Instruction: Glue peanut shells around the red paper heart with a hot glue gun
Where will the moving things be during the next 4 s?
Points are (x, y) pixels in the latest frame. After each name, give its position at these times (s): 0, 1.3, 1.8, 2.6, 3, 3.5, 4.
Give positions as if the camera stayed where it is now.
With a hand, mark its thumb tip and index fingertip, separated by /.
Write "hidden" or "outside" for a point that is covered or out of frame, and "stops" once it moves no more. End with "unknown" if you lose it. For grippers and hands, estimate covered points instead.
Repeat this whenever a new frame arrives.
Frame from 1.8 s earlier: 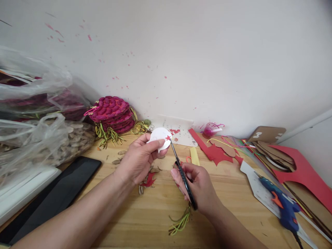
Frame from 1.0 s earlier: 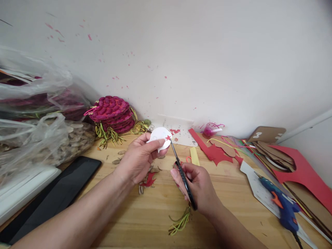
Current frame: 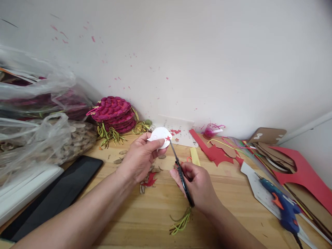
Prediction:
black-handled scissors: (181, 172) (178, 176) (178, 176) stops
left hand: (164, 139)/(161, 135) (166, 141)/(164, 136) (166, 142)/(164, 137) (164, 144)/(164, 139) stops
right hand: (169, 173)/(181, 181) (166, 180)/(183, 186) (165, 181)/(180, 186) stops

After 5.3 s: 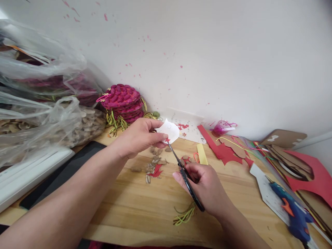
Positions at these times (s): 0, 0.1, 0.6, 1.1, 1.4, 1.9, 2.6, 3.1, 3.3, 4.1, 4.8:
left hand: (172, 138)/(175, 134) (172, 138)/(175, 134) (173, 137)/(175, 134) (174, 137)/(175, 134) (175, 137)/(174, 134) (175, 131)/(173, 125) (175, 132)/(174, 126) stops
right hand: (171, 178)/(186, 184) (170, 178)/(186, 184) (171, 177)/(185, 183) (172, 176)/(187, 183) (172, 175)/(188, 182) (173, 174)/(188, 179) stops

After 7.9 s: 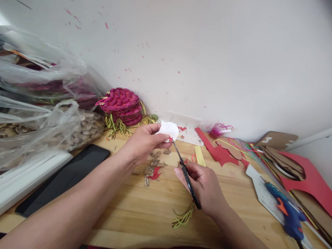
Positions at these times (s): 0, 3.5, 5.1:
white paper piece with small red star: (169, 131) (176, 135) (180, 139)
left hand: (175, 136)/(174, 131) (176, 135)/(169, 129) (181, 145)/(173, 135)

